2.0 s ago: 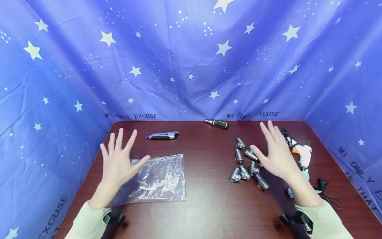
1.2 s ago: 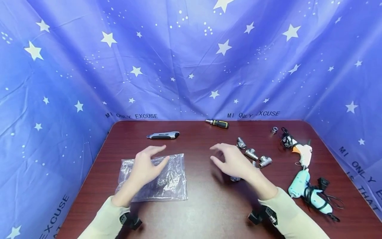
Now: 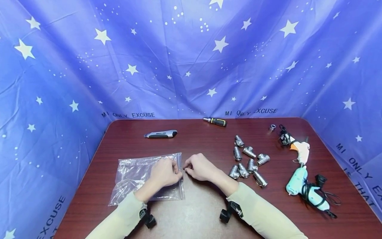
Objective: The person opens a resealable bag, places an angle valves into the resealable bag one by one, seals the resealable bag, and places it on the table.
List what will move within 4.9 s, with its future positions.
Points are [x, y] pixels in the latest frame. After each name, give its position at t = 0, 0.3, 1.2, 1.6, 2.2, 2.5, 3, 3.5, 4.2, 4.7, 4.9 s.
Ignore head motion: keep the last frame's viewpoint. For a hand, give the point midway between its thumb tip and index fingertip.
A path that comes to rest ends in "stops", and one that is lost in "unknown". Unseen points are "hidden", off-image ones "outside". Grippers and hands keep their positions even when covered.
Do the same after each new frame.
clear resealable plastic bag: [150, 179] [149, 179] [152, 176] [152, 173] [156, 174] [157, 173] [159, 173] [161, 171] [163, 169] [166, 166] [166, 166]
left hand: [180, 175] [180, 175] [177, 174] [174, 173] [161, 170] [162, 171] [167, 170] [170, 169] [174, 165] [182, 164] [181, 163]
right hand: [188, 170] [183, 170] [188, 169] [190, 169] [197, 165] [196, 165] [198, 162] [185, 166] [180, 170] [182, 167] [181, 167]

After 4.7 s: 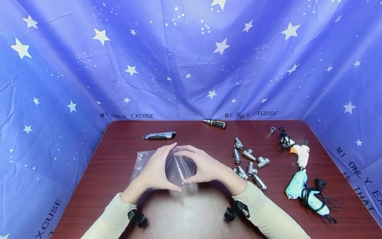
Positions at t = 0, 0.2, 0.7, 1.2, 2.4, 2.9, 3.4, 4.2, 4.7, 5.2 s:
silver metal angle valve: [237, 156] [237, 156] [237, 156] [237, 156] [214, 153] [190, 162] [182, 163] [169, 172] stops
right hand: [181, 170] [180, 170] [188, 159] [224, 139] [215, 153] [193, 163] [187, 167] [193, 161] [227, 140] [241, 141]

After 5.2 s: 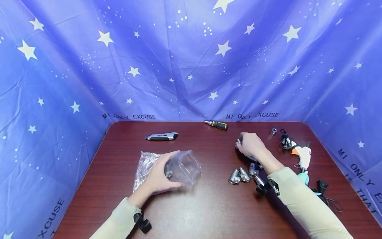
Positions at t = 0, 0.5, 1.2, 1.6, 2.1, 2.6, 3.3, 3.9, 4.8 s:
silver metal angle valve: [239, 142] [236, 144] [210, 155] [195, 165] [188, 170] [181, 177] [178, 179] stops
right hand: [242, 142] [237, 146] [212, 157] [198, 168] [190, 173] [183, 176] [205, 165] [242, 146] [252, 156]

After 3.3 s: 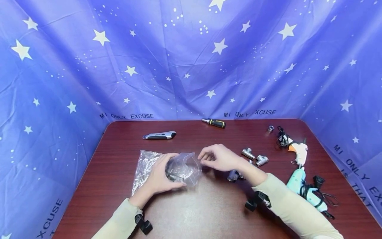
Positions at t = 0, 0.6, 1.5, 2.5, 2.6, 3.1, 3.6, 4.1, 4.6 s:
silver metal angle valve: [248, 154] [248, 154] [247, 152] [209, 155] [204, 158] [190, 167] [180, 170] [176, 172] [176, 172]
right hand: [203, 163] [239, 144] [250, 153] [210, 157] [206, 160] [196, 169] [190, 171] [189, 171] [195, 166]

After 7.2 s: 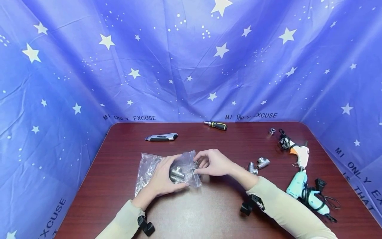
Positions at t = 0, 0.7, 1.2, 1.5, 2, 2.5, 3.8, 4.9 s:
silver metal angle valve: [197, 167] [188, 173] [188, 174] [188, 174] [188, 174] [188, 174] hidden hidden
silver metal angle valve: [244, 174] [244, 174] [244, 174] [244, 174] [244, 174] [244, 175] [217, 163] [193, 168]
right hand: [197, 168] [195, 167] [214, 159] [224, 158] [240, 168] [245, 180] [220, 163] [192, 171]

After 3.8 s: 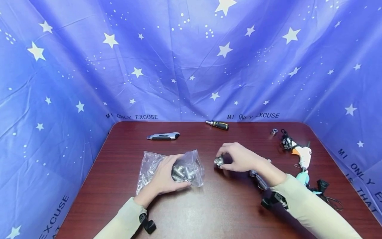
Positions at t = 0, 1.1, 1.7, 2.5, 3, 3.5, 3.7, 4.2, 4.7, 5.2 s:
silver metal angle valve: [219, 162] [195, 167] [188, 170] [188, 169] hidden hidden hidden hidden hidden hidden
silver metal angle valve: [255, 169] [255, 169] [255, 169] [255, 169] [255, 169] [253, 168] [254, 167] [234, 160] [209, 162] [197, 167]
right hand: [221, 163] [194, 171] [187, 175] [207, 162] [236, 153] [250, 169] [252, 171] [234, 161] [211, 165] [199, 171]

